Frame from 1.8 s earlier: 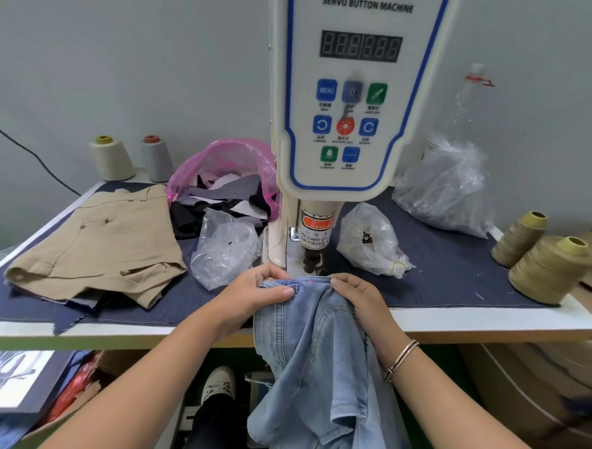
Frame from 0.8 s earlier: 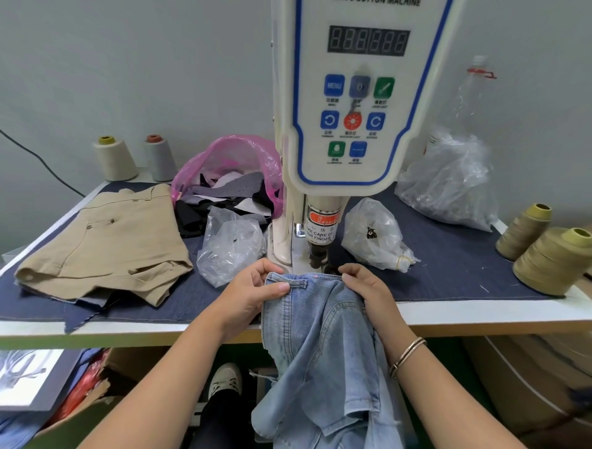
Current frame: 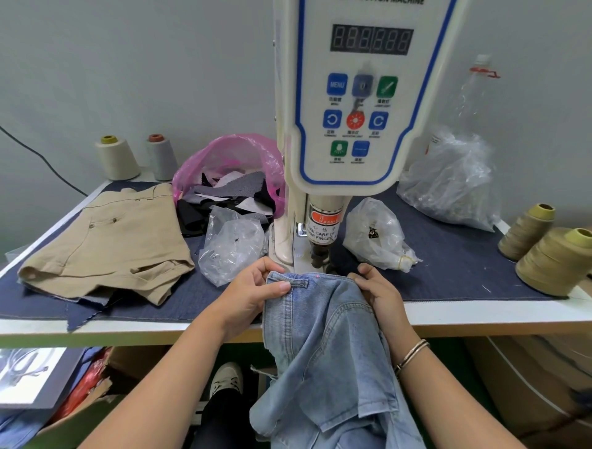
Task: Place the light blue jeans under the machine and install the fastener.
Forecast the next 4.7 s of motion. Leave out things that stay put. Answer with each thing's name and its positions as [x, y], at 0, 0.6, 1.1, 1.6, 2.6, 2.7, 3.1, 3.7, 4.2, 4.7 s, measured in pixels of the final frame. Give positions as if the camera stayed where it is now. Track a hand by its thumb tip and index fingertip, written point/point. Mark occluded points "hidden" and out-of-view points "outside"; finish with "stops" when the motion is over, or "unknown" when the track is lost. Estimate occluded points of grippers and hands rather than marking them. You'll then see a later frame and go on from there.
light blue jeans: [331, 363] [327, 361] [313, 371] [294, 356] [290, 360] [292, 360] [291, 363] [290, 364] [290, 364] [283, 371]
small brass rivet cap: hidden hidden hidden hidden hidden hidden [355, 254] [323, 262] [322, 263] hidden
left hand: [290, 287]/[284, 275] [288, 293]/[287, 274] [283, 294]/[285, 290] [253, 256]/[242, 276] [259, 264]/[243, 284] [260, 263]/[244, 284] [259, 262]/[242, 283] [257, 264]/[242, 283] [260, 264]/[244, 283] [257, 271]/[243, 286]
right hand: [350, 278]/[357, 271] [346, 282]/[355, 274] [332, 292]/[331, 278] [387, 218]/[378, 220] [374, 233]/[373, 233] [373, 232]/[375, 236] [353, 252]/[359, 257] [316, 264]/[318, 273] [317, 263]/[316, 270] [231, 225]/[215, 230]

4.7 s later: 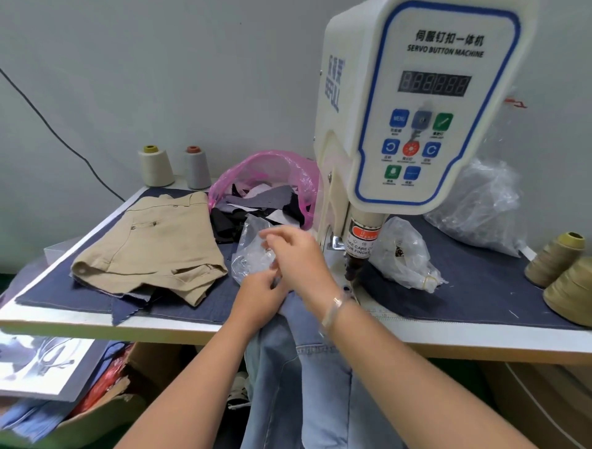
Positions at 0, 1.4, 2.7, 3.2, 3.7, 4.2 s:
right hand: [272, 235]/[256, 238] [274, 246]/[271, 255] [356, 290]/[351, 288] [349, 284]/[348, 280] [346, 287]/[342, 286] [349, 291]/[342, 282]

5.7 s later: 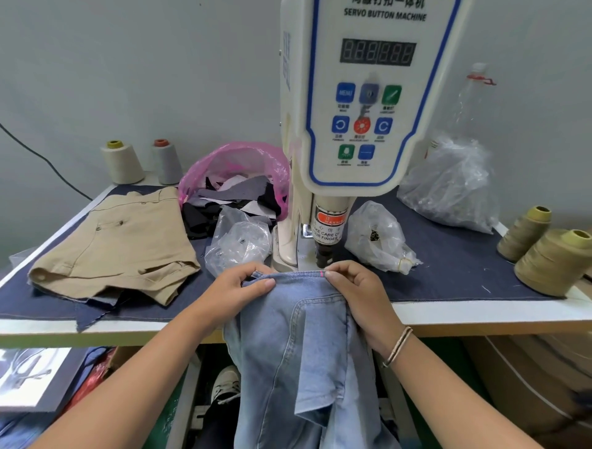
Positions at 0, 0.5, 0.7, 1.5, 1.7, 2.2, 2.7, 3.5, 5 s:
left hand: [274, 280]/[279, 283] [272, 276]/[274, 283] [271, 274]/[273, 281] [291, 276]/[312, 267] [308, 271]/[309, 281] [305, 270]/[307, 279] [302, 268]/[299, 282] stops
right hand: [325, 272]/[322, 271] [333, 281]/[337, 265] [335, 285]/[341, 265] [329, 281]/[336, 267] [328, 281]/[336, 266] [326, 295]/[327, 301] [322, 293]/[330, 300] [333, 289]/[327, 293] [335, 292]/[330, 296]

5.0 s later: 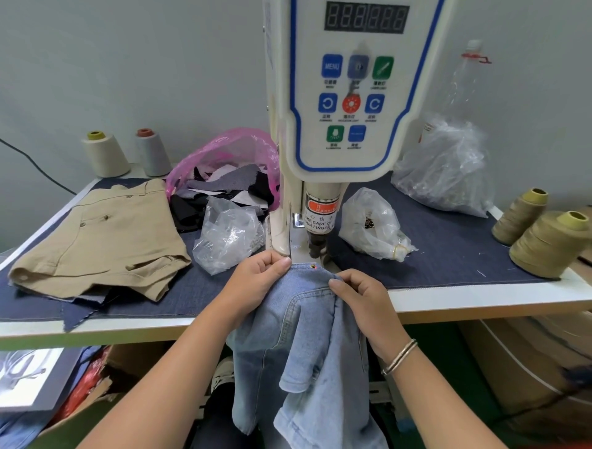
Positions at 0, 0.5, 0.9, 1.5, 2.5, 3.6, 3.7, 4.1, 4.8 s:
light blue jeans: [305, 356] [304, 354] [317, 349] [355, 351] [408, 347] [421, 331] [423, 329] [308, 368] [331, 392]
small brass rivet cap: [314, 267] [322, 286] [357, 275] hidden hidden hidden hidden hidden hidden
left hand: [292, 258]/[294, 272] [272, 268]/[276, 251] [271, 283]/[275, 257] [312, 315]/[314, 297] [326, 383]/[318, 349] unknown
right hand: [329, 281]/[324, 286] [337, 300]/[330, 300] [365, 285]/[361, 277] [381, 244]/[370, 238] [478, 220]/[465, 210] unknown

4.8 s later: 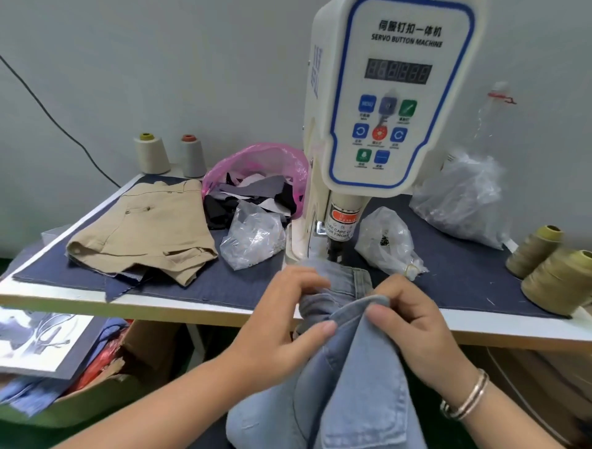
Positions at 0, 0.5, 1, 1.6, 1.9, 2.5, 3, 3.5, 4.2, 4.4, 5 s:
light blue jeans: [338, 375] [361, 378] [295, 360] [292, 350] [294, 353] [291, 355] [294, 358] [292, 359] [291, 359] [292, 359] [287, 375]
small brass rivet cap: hidden hidden hidden hidden hidden [394, 218] [336, 272] [335, 266] [334, 264] [335, 263] hidden
left hand: [338, 321]/[336, 286] [352, 342]/[360, 323] [298, 280]/[288, 285] [292, 280]/[271, 288] [291, 280]/[270, 289] [291, 281]/[272, 288] [291, 282]/[273, 288] [290, 283]/[272, 288] [292, 281]/[273, 288] [291, 282]/[273, 289] [284, 285]/[276, 290]
right hand: [364, 306]/[373, 318] [383, 302]/[387, 310] [393, 240]/[387, 243] [377, 234]/[378, 230] [378, 232]/[378, 229] [396, 221]/[395, 222] [334, 278]/[334, 274] [331, 267]/[327, 272] [332, 265]/[329, 270] [336, 264]/[328, 268] [257, 237]/[248, 238]

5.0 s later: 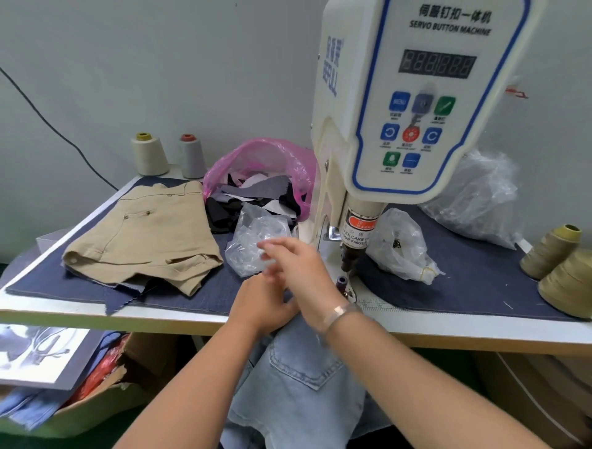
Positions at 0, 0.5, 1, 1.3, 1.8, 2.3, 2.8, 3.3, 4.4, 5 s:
light blue jeans: [301, 389] [302, 374] stops
small metal rivet tack: hidden hidden hidden hidden hidden hidden hidden [254, 226] [339, 274] [341, 280]
left hand: [295, 293]/[285, 297] [300, 293]/[275, 300] [300, 296]/[275, 302] [298, 295]/[274, 302] [302, 294]/[277, 302] [302, 290]/[283, 298] [302, 290]/[284, 298] [304, 294]/[280, 302] [301, 292]/[278, 299] [309, 304]/[312, 297]
right hand: [266, 244]/[257, 245] [275, 232]/[271, 233] [269, 239]/[265, 235] [269, 236]/[265, 231] [264, 220]/[262, 227] [261, 225]/[258, 229] [265, 223]/[262, 230] [252, 230]/[253, 225] [339, 277]/[338, 277] [336, 318]/[333, 284]

